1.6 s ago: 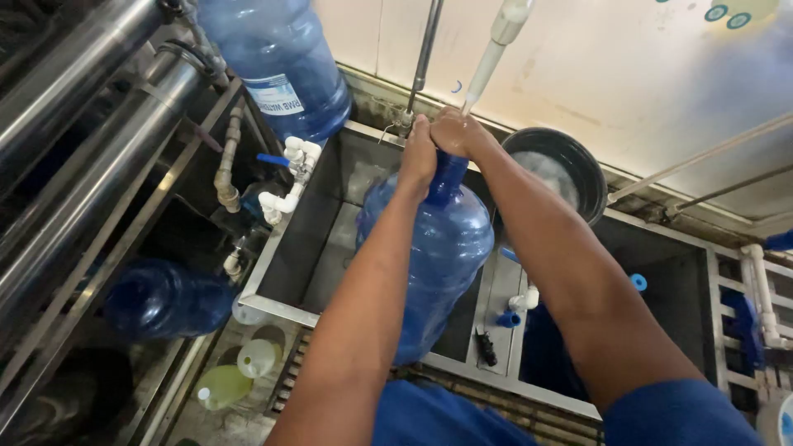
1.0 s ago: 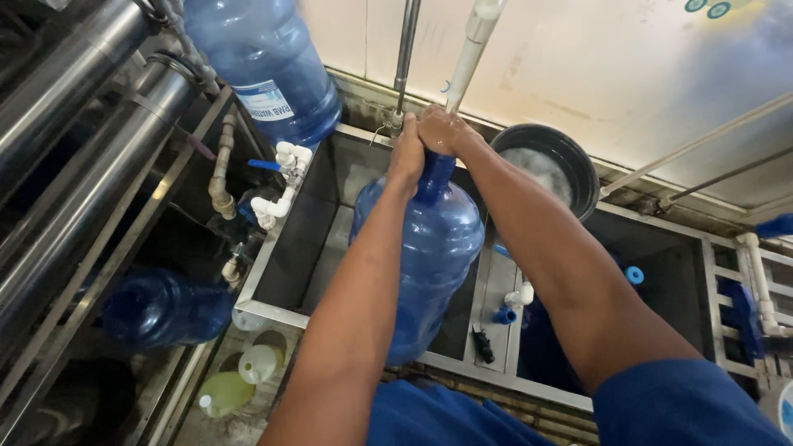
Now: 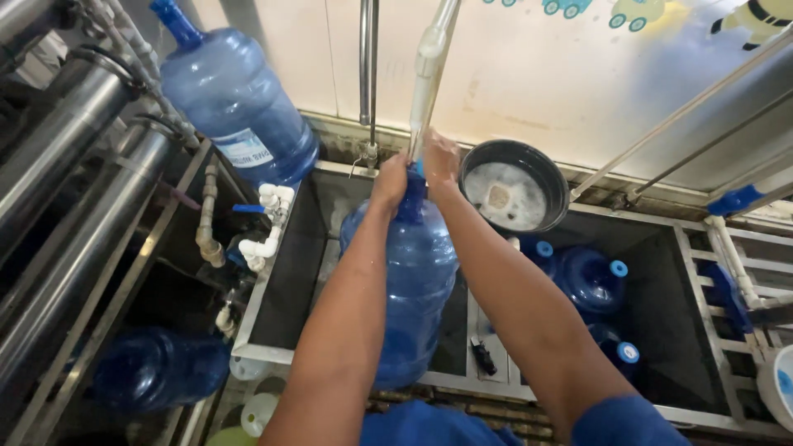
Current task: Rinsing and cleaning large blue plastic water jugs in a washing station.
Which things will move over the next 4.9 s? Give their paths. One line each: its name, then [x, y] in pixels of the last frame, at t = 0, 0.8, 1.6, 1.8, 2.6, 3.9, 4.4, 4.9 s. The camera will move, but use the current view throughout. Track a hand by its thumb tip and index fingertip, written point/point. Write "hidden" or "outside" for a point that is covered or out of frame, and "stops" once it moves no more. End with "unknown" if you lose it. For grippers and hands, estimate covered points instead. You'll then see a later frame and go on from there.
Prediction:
large blue water jug without label: [403, 275] [407, 293] [404, 297] [407, 289] [415, 288] [405, 262] [400, 246] [399, 240]
small light blue jug cap: [419, 167] [542, 248] [639, 409] outside outside hidden hidden hidden
left hand: [401, 151]/[412, 162] [430, 167]/[405, 181] [422, 211]/[408, 193] [418, 211]/[400, 200] [427, 212]/[409, 206] [407, 180]/[394, 172] [375, 161]/[358, 155] [395, 180]/[382, 164]
right hand: [427, 137]/[428, 138] [544, 247]/[546, 240] [650, 408]/[641, 401] outside outside [414, 194]/[408, 176] [397, 187]/[395, 170] [401, 166]/[387, 152]

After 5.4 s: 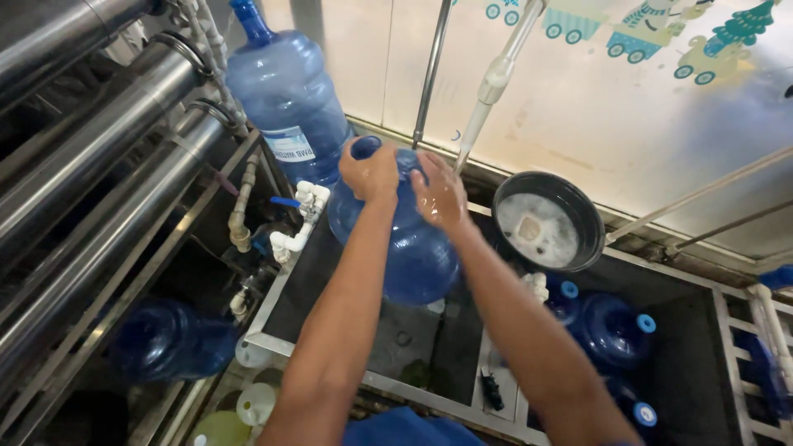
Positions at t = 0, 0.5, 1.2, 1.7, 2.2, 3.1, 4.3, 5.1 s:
large blue water jug without label: [403, 232] [395, 230] [397, 226] [387, 217] [392, 224] [388, 232] [424, 246] [432, 248]
left hand: [388, 144]/[368, 138] [384, 155]/[369, 146] [353, 175]/[347, 157] [325, 160]/[314, 154] [344, 188]/[340, 166] [327, 184]/[323, 162] [517, 231]/[508, 214] [429, 152]/[424, 146]
right hand: [411, 177]/[415, 159] [422, 182]/[425, 164] [422, 156]/[412, 166] [445, 213]/[447, 199] [421, 154]/[404, 161] [443, 190]/[436, 187] [486, 252]/[498, 237] [492, 306]/[466, 283]

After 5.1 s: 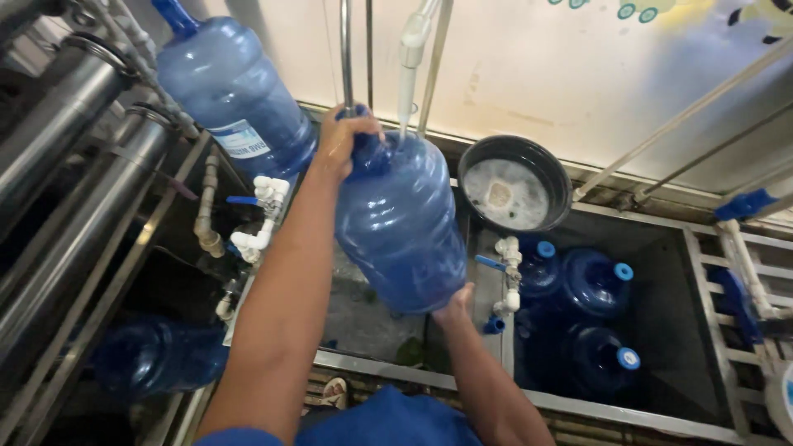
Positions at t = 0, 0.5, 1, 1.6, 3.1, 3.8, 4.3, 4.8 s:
large blue water jug without label: [396, 223] [380, 226] [372, 222] [327, 220] [359, 226] [361, 230] [339, 230] [360, 232]
left hand: [373, 125]/[367, 119] [334, 141]/[324, 128] [311, 135]/[294, 128] [213, 197]/[192, 186] [344, 156]/[326, 153] [360, 155]/[345, 149] [327, 149]/[308, 147] [360, 169]/[345, 160]
right hand: [469, 273]/[441, 254] [457, 269]/[439, 251] [454, 260]/[433, 247] [437, 212]/[417, 215] [353, 152]/[353, 140] [362, 164]/[352, 149] [366, 195]/[374, 173] [379, 155]/[378, 168]

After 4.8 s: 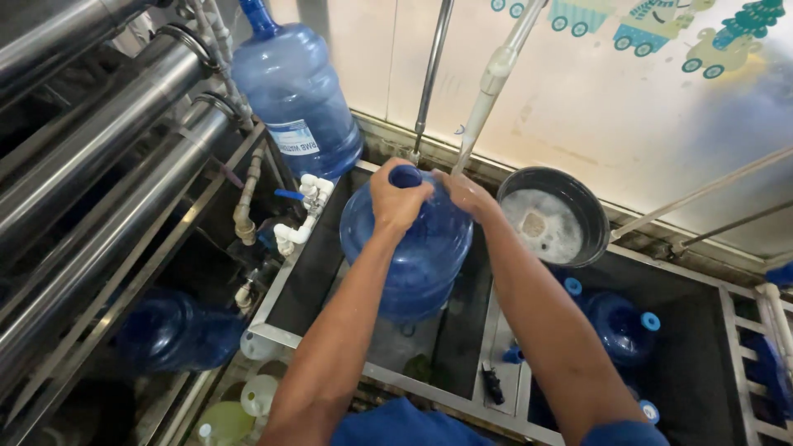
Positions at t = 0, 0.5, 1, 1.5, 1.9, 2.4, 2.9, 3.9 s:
large blue water jug without label: [411, 245] [416, 239] [432, 250] [446, 246] [427, 222] [390, 228] [443, 256] [407, 331]
left hand: [427, 186]/[414, 176] [452, 203]/[443, 184] [501, 222]/[496, 203] [501, 181]/[490, 169] [415, 148]/[402, 144] [263, 215]/[256, 204] [366, 251]/[370, 259] [376, 308]/[377, 322]
right hand: [437, 175]/[431, 187] [431, 165]/[422, 167] [475, 215]/[475, 188] [482, 277]/[503, 261] [431, 320]/[428, 335] [482, 269]/[448, 269] [509, 269]/[511, 238] [430, 332]/[435, 315]

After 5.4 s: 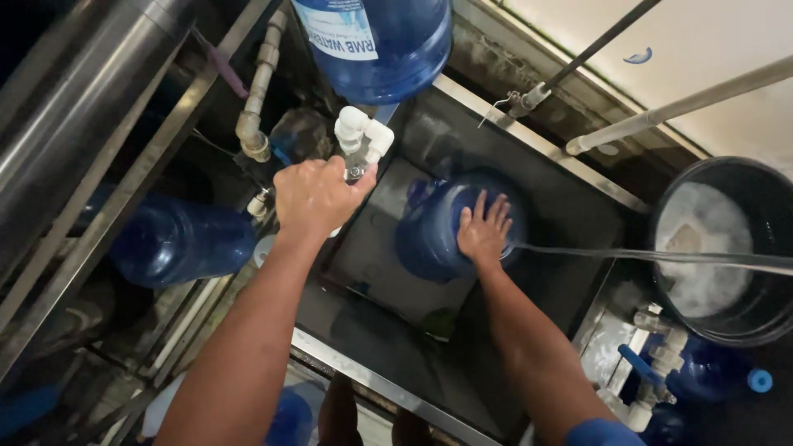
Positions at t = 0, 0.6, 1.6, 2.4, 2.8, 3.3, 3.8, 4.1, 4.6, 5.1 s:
large blue water jug without label: [456, 229] [456, 229] [463, 228] [430, 226] [441, 226] [444, 233] [436, 228] [453, 227] [452, 235] [436, 226]
blue valve lever: [295, 167] hidden hidden hidden hidden hidden hidden hidden [279, 157] [280, 158]
left hand: [371, 165]/[336, 180] [369, 160]/[332, 164] [364, 150]/[330, 157] [356, 150]/[324, 157] [356, 148]/[325, 157] [357, 149]/[328, 157] [356, 148]/[328, 160] [355, 147]/[330, 162] stops
right hand: [462, 211]/[482, 190] [458, 222]/[477, 197] [422, 231]/[465, 210] [425, 282]/[421, 232] [414, 265]/[441, 217] [423, 272]/[447, 223] [413, 277]/[436, 228] [424, 248]/[458, 216] [423, 259]/[452, 223] [430, 280]/[441, 238]

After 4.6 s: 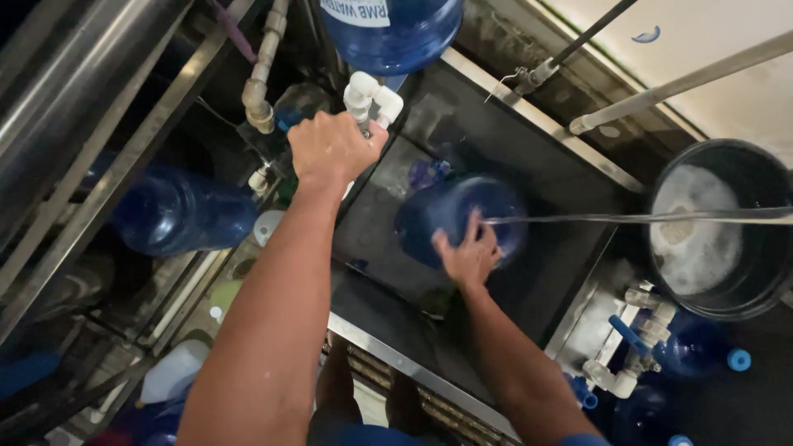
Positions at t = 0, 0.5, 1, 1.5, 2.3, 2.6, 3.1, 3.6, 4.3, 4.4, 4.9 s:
large blue water jug without label: [458, 223] [443, 212] [442, 223] [441, 231] [440, 252] [446, 248] [450, 252] [451, 256] [446, 246] [453, 240] [459, 225]
right hand: [428, 246]/[459, 211] [434, 266]/[447, 225] [450, 229]/[462, 216] [456, 236]/[469, 221] [418, 265]/[440, 243] [405, 286]/[427, 266] [402, 287]/[432, 264] [411, 280]/[443, 265] [447, 263]/[477, 247] [449, 275]/[478, 262] [434, 251]/[456, 230]

